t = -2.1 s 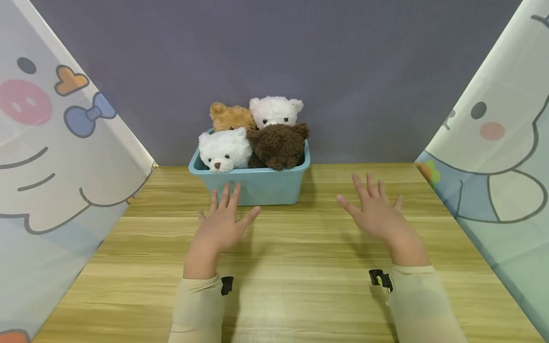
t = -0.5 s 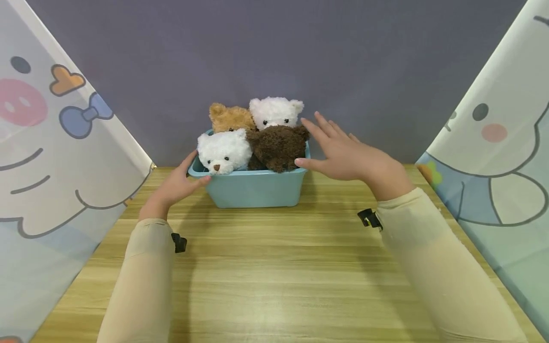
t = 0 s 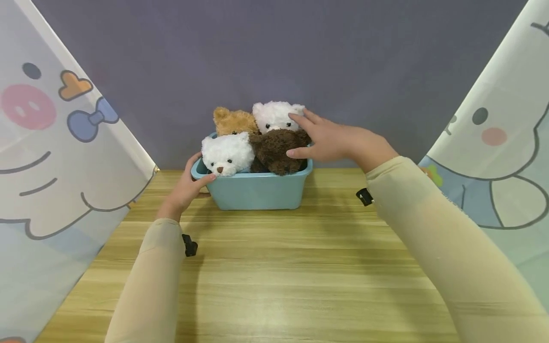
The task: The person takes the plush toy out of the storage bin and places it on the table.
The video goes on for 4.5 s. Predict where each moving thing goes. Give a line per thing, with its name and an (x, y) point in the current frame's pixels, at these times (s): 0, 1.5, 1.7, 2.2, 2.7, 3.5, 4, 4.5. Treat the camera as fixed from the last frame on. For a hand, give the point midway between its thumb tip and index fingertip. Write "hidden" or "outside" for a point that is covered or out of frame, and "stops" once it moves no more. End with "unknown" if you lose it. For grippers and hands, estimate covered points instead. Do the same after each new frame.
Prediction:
dark brown teddy bear: (280, 154) (274, 156) (275, 156) (275, 156) (275, 156) (276, 156) (287, 141) (292, 127)
right hand: (286, 131) (271, 143) (273, 143) unknown

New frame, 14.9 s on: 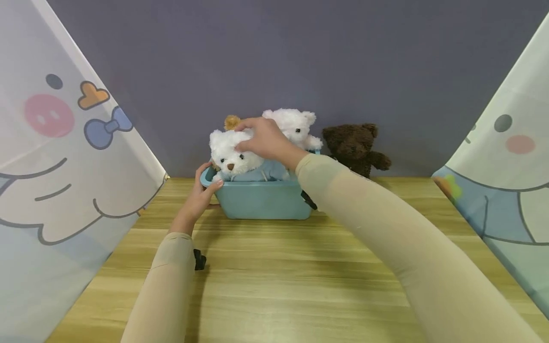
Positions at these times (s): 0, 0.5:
right hand: (230, 138) (236, 123)

